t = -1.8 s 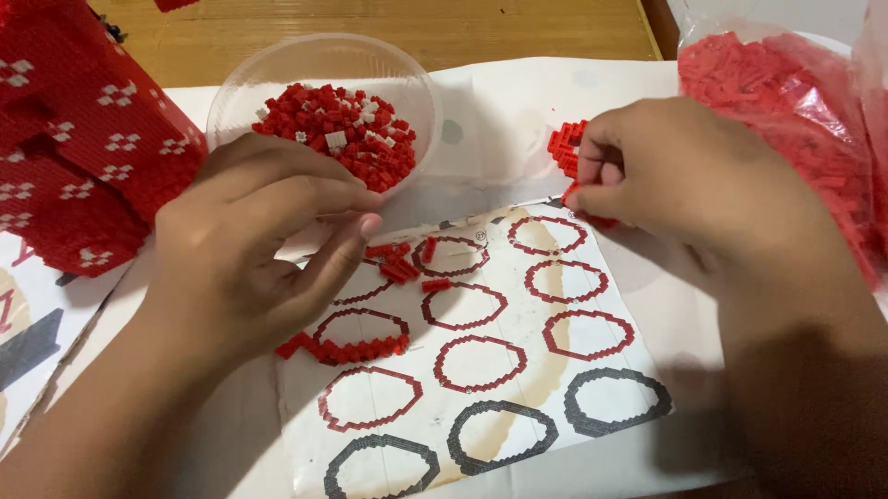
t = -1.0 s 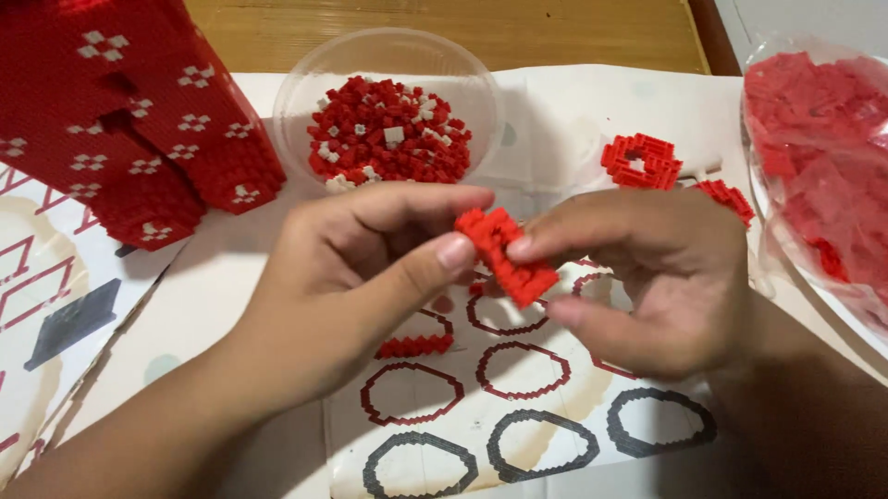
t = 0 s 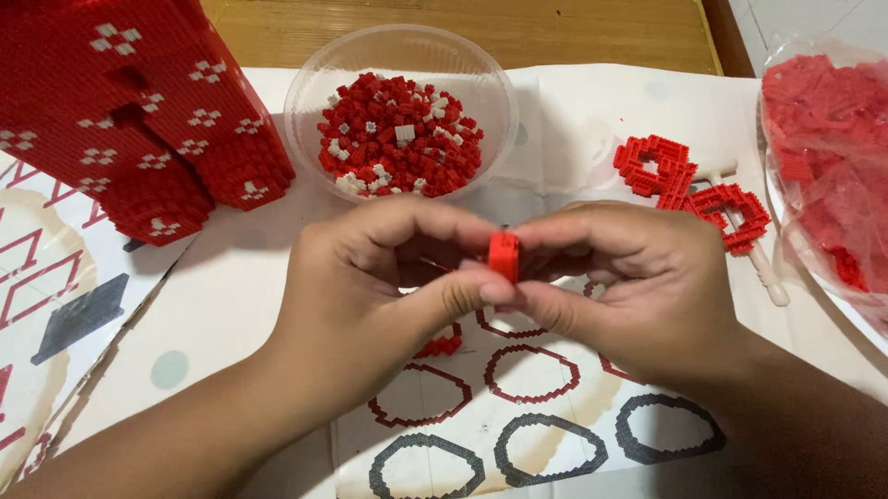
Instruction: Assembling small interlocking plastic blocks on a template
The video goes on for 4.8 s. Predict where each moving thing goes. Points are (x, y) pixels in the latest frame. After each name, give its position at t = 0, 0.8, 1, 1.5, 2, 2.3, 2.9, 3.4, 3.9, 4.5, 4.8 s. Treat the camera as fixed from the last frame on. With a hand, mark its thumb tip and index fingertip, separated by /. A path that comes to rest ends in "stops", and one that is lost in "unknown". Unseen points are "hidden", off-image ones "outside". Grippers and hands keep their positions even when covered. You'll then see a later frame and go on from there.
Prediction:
red block plate with small hole: (504, 256) (500, 267) (502, 276) (505, 249) (512, 245) (504, 243) (484, 234) (503, 240) (503, 246) (460, 194) (418, 194)
left hand: (505, 292)/(495, 245) (507, 293)/(501, 246) (501, 284)/(498, 235) (488, 255)/(511, 208) (496, 273)/(507, 208) (475, 249)/(490, 189) (486, 270)/(480, 182) (487, 246)/(503, 209) (496, 274)/(499, 215) (463, 235)/(469, 161) (422, 215)/(464, 183)
right hand: (506, 304)/(512, 239) (514, 293)/(528, 226) (514, 299)/(521, 237) (516, 279)/(526, 213) (520, 269)/(550, 236) (530, 270)/(536, 240) (509, 278)/(535, 213) (525, 258)/(524, 232) (523, 258)/(520, 241) (553, 196)/(542, 200) (549, 208)/(537, 210)

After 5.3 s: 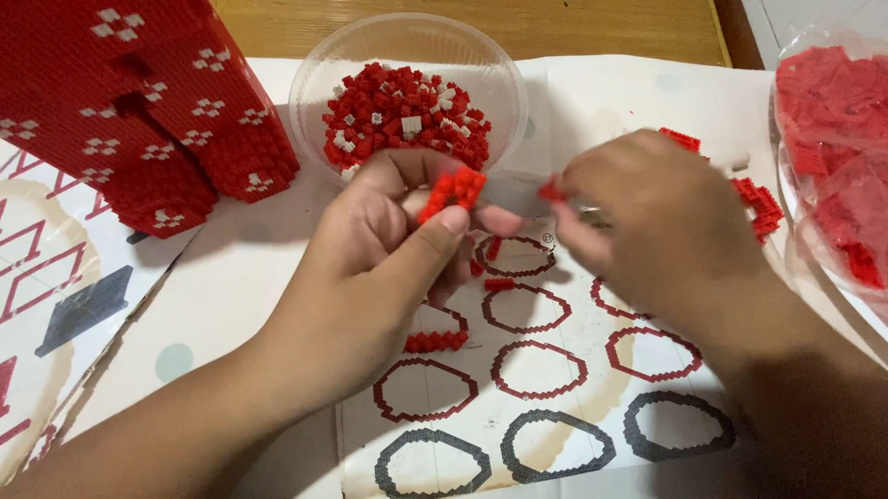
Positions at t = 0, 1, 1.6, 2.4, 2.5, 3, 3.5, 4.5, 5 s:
red block plate with small hole: (452, 194) (503, 252) (516, 267) (504, 247) (498, 252) (512, 263) (514, 260) (516, 267) (534, 252)
left hand: (459, 211)/(463, 195) (514, 272)/(537, 226) (501, 266)/(512, 181) (519, 276)/(527, 222) (511, 268)/(521, 229) (520, 289)/(528, 250) (519, 284)/(528, 247) (528, 285)/(533, 256) (515, 264)/(547, 221)
right hand: (556, 207)/(563, 188) (538, 246)/(547, 255) (557, 237)/(553, 245) (545, 238)/(543, 201) (537, 243)/(535, 232) (552, 255)/(556, 255) (550, 249)/(555, 254) (561, 257)/(563, 254) (549, 246)/(559, 240)

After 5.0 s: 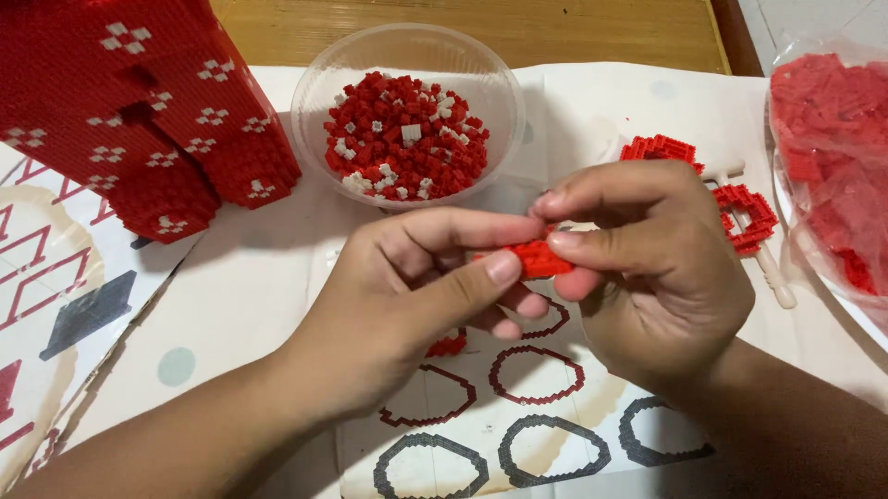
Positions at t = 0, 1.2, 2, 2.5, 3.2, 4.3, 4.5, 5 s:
red block plate with small hole: (530, 259) (474, 247) (489, 253) (528, 277) (517, 267) (500, 235) (522, 235) (537, 277)
red zigzag block strip: (445, 345) (445, 345) (445, 345) (445, 345) (445, 345) (445, 345) (445, 345) (422, 349)
left hand: (511, 271)/(543, 229) (498, 247)/(488, 248) (507, 259)/(507, 245) (527, 296)/(528, 262) (524, 289)/(528, 253) (479, 233)/(485, 213) (497, 254)/(499, 238) (403, 384)/(376, 354)
right hand: (545, 253)/(554, 247) (502, 260)/(513, 237) (521, 266)/(535, 249) (556, 278)/(539, 251) (550, 252)/(542, 253) (523, 273)/(523, 256) (545, 252)/(538, 235) (577, 260)/(578, 278)

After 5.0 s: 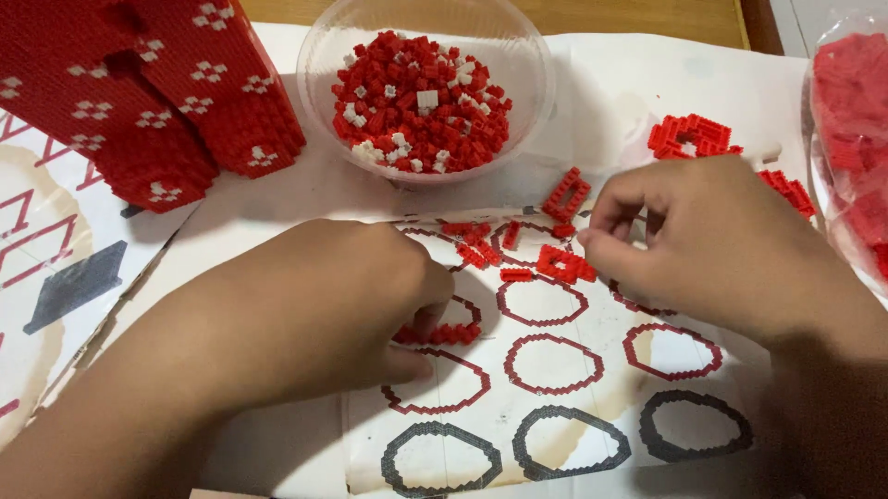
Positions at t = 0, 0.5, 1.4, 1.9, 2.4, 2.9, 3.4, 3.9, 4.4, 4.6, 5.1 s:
red zigzag block strip: (436, 334) (428, 332) (429, 313) (424, 313) (427, 332) (463, 317) (439, 334) (426, 336) (421, 338) (437, 339) (438, 339)
thin red brick: hidden hidden hidden (501, 313) (500, 309) (498, 308) (495, 307) (495, 310) (493, 317) (493, 323) (481, 328)
left hand: (414, 370)/(385, 338) (397, 349)/(369, 338) (421, 341)/(343, 332) (425, 340)/(340, 326) (470, 423)/(347, 315) (418, 372)/(347, 300) (403, 359)/(357, 332) (389, 340)/(351, 336) (413, 364)/(346, 349) (394, 332)/(344, 336) (390, 336)/(362, 368)
right hand: (601, 244)/(601, 264) (565, 244)/(557, 236) (488, 332)/(470, 319) (501, 322)/(481, 305) (504, 317)/(480, 297) (501, 317)/(501, 299) (499, 317)/(491, 302) (511, 318)/(495, 303) (505, 318)/(492, 304) (507, 322)/(490, 318) (497, 326)/(481, 322)

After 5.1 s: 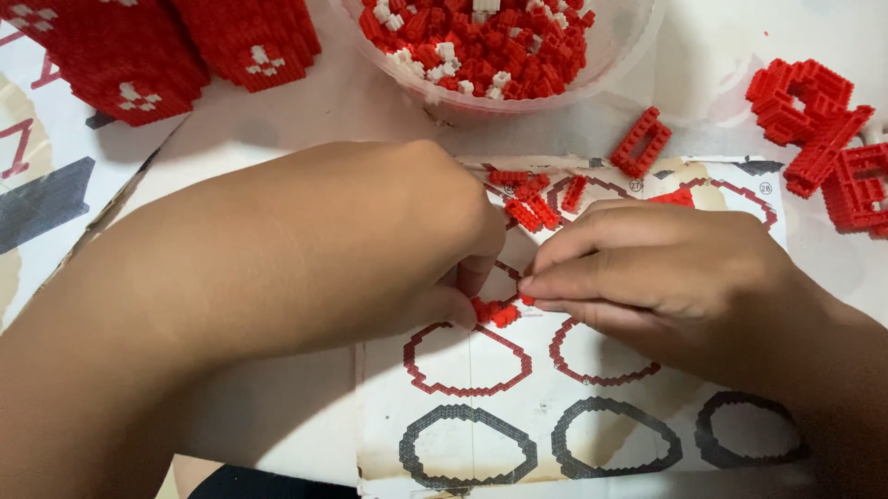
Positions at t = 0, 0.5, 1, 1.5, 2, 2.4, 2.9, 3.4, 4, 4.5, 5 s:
red zigzag block strip: (491, 312) (493, 312) (492, 312) (501, 310) (492, 311) (498, 302) (489, 289) (416, 315) stops
thin red brick: (527, 298) (519, 305) (516, 306) (524, 303) (520, 294) (517, 285) (501, 271) (511, 277) stops
left hand: (426, 300)/(394, 338) (440, 301)/(387, 308) (460, 312)/(398, 310) (436, 290)/(409, 316) (442, 305)/(414, 315) (460, 326)/(415, 313) (466, 315)/(414, 292) (510, 185)/(510, 69) (473, 114)/(495, 105) (487, 123)/(540, 59) (648, 199)/(641, 157)
right hand: (550, 298)/(531, 291) (561, 298)/(529, 308) (559, 302)/(537, 310) (540, 317)/(510, 287) (546, 308)/(518, 313) (638, 156)/(641, 142) (609, 164)/(617, 157) (626, 156)/(629, 143) (690, 104)/(682, 102) (674, 116)/(665, 114) (596, 266)/(651, 179)

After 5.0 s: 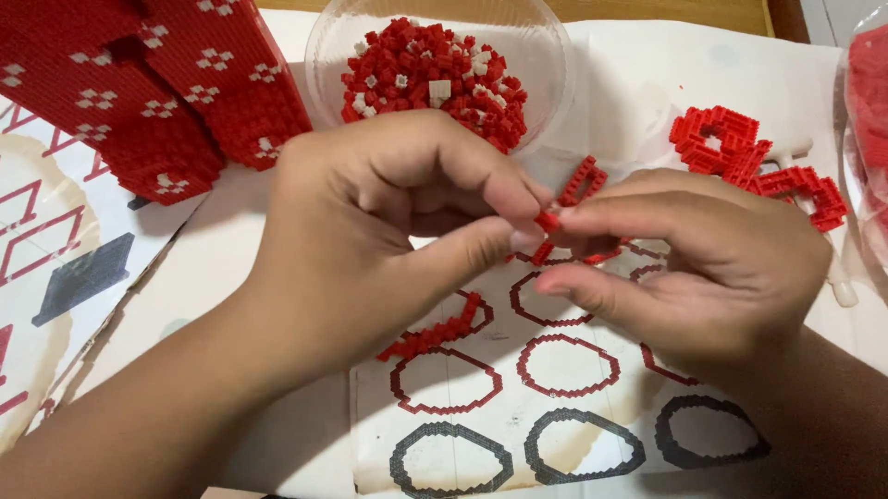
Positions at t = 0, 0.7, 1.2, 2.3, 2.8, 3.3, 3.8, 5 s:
red zigzag block strip: (422, 340) (422, 340) (422, 340) (435, 338) (438, 332) (408, 384) (421, 391) (425, 387)
thin red brick: (470, 306) (470, 306) (470, 306) (475, 316) (470, 314) (477, 313) (484, 324) (490, 330)
tiny red brick: (548, 220) (555, 265) (520, 300) (521, 303) (520, 303) (517, 307) (518, 305) (497, 313)
left hand: (540, 239)/(525, 211) (532, 196)/(469, 258) (419, 111)/(422, 86) (423, 373)/(364, 340) (425, 376)/(375, 347) (469, 378)/(396, 356) (450, 359)/(389, 371) (457, 353)/(384, 333)
right hand: (535, 292)/(566, 221) (538, 272)/(563, 259) (528, 305)/(523, 295) (527, 312)/(520, 297) (528, 310)/(521, 298) (525, 317)/(519, 307) (523, 319)/(516, 300) (501, 321)/(505, 320)

